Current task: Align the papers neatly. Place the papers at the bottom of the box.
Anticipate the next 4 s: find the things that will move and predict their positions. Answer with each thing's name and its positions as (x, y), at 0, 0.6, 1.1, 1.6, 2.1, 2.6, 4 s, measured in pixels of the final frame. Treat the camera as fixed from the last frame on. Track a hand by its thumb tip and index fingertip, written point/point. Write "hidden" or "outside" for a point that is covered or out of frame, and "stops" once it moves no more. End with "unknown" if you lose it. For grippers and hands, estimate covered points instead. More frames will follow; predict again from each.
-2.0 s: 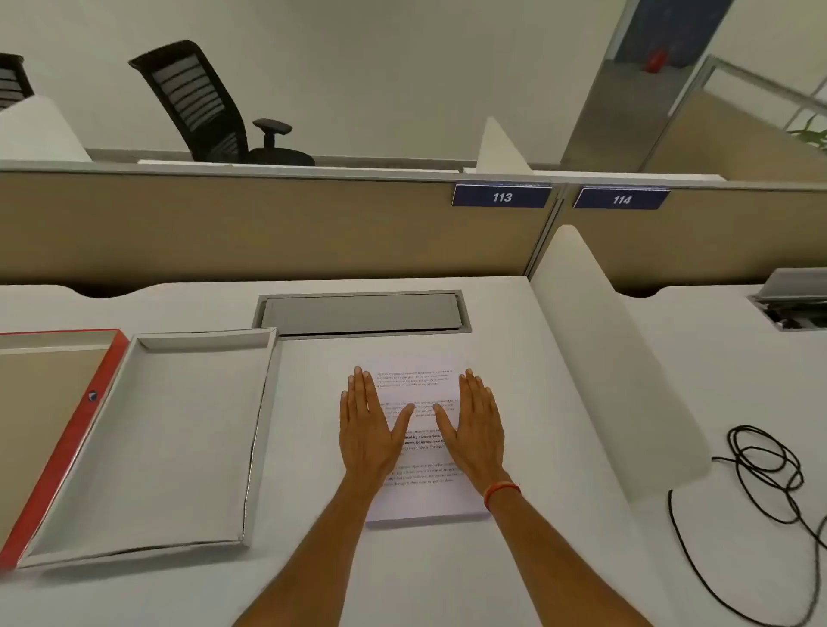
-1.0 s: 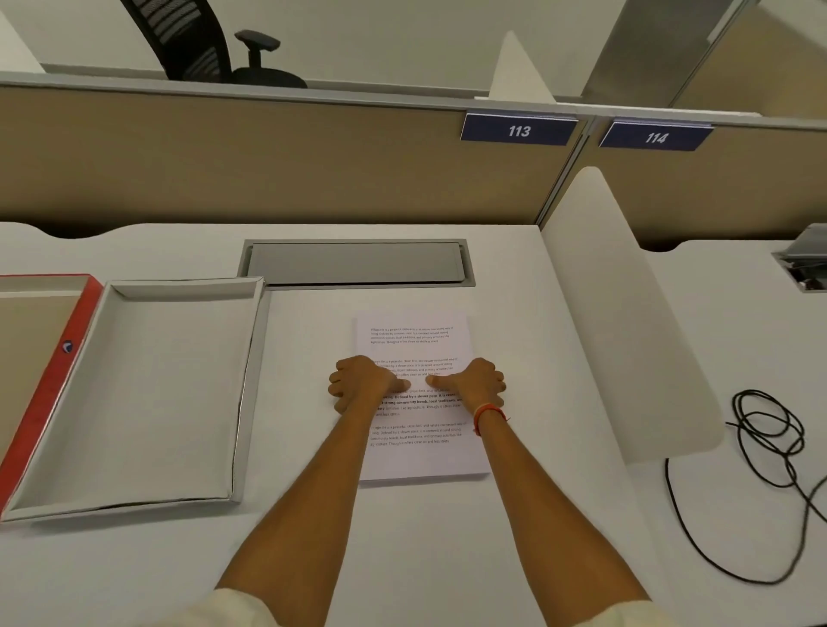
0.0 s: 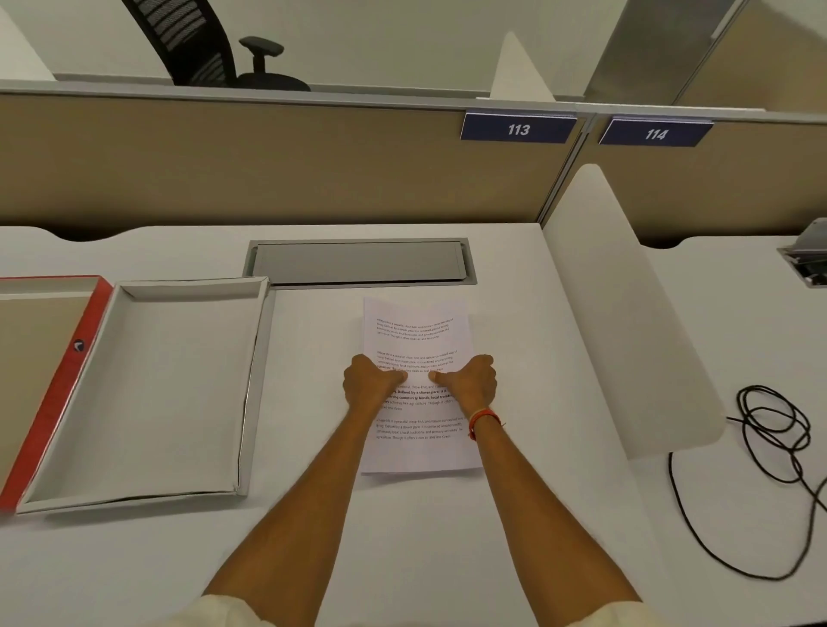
stack of printed papers: (419, 384) (436, 316) (434, 325) (432, 331) (430, 326) (408, 364) (127, 375)
left hand: (407, 375)/(380, 368) (409, 307)/(377, 294) (407, 325)/(375, 305) (412, 335)/(375, 308) (411, 332)/(380, 301) (390, 354)/(353, 329) (127, 374)/(116, 350)
right hand: (428, 374)/(472, 367) (452, 312)/(487, 295) (450, 327)/(487, 305) (441, 339)/(489, 310) (439, 333)/(480, 310) (419, 357)/(456, 332) (166, 369)/(213, 344)

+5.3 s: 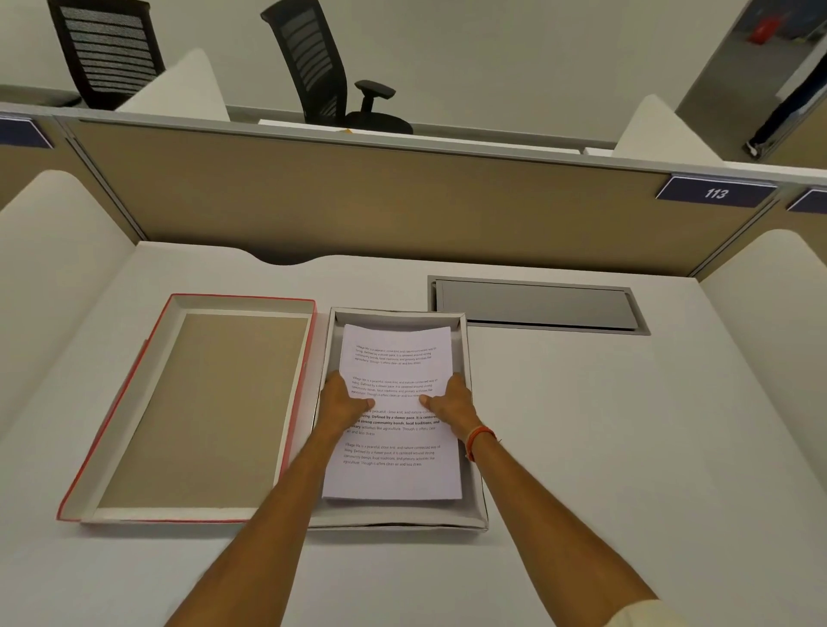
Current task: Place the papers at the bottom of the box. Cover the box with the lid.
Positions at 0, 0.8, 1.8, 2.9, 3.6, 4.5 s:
red-edged box lid: (207, 403) (207, 403) (207, 403) (207, 403) (207, 403) (222, 409)
left hand: (373, 405)/(353, 381) (378, 403)/(349, 383) (378, 405)/(347, 382) (415, 499)/(409, 481) (407, 511)/(411, 495) (157, 404)/(140, 378)
right hand: (422, 401)/(445, 383) (422, 407)/(445, 389) (424, 403)/(446, 387) (416, 326)/(407, 330) (413, 331)/(398, 331) (301, 369)/(309, 347)

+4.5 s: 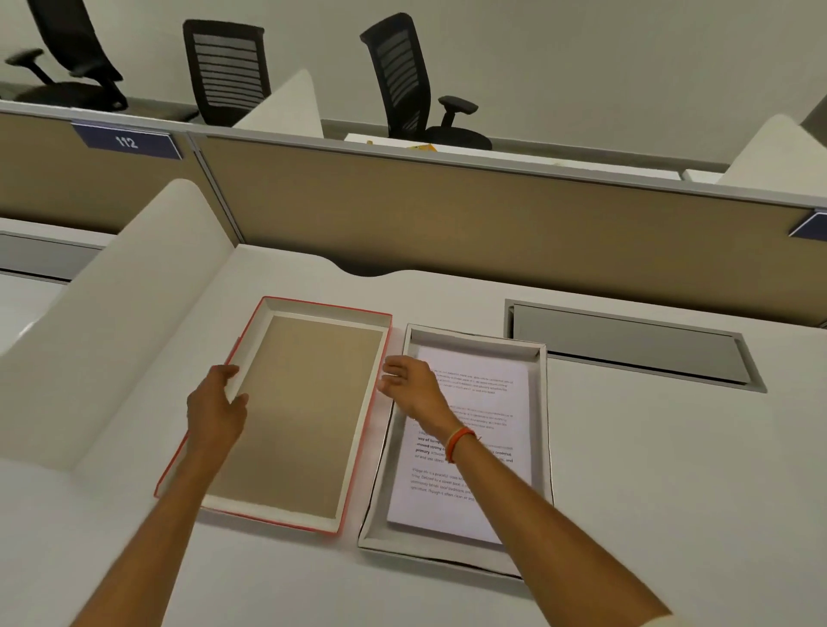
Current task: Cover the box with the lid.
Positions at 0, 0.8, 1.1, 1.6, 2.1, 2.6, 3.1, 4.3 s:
red-edged box lid: (295, 410) (280, 400) (286, 396) (291, 385) (390, 407) (465, 440) stops
left hand: (245, 402)/(233, 375) (171, 394)/(182, 396) (199, 377)/(191, 394) (199, 345)/(203, 337) (323, 401)/(344, 406) (394, 422)/(379, 392) (401, 420)/(382, 390) (432, 418)/(405, 378)
right hand: (378, 386)/(386, 363) (257, 397)/(278, 392) (220, 319)/(236, 346) (286, 317)/(298, 312) (476, 349)/(465, 342) (565, 411)/(572, 393) (560, 411)/(559, 399) (498, 429)/(536, 396)

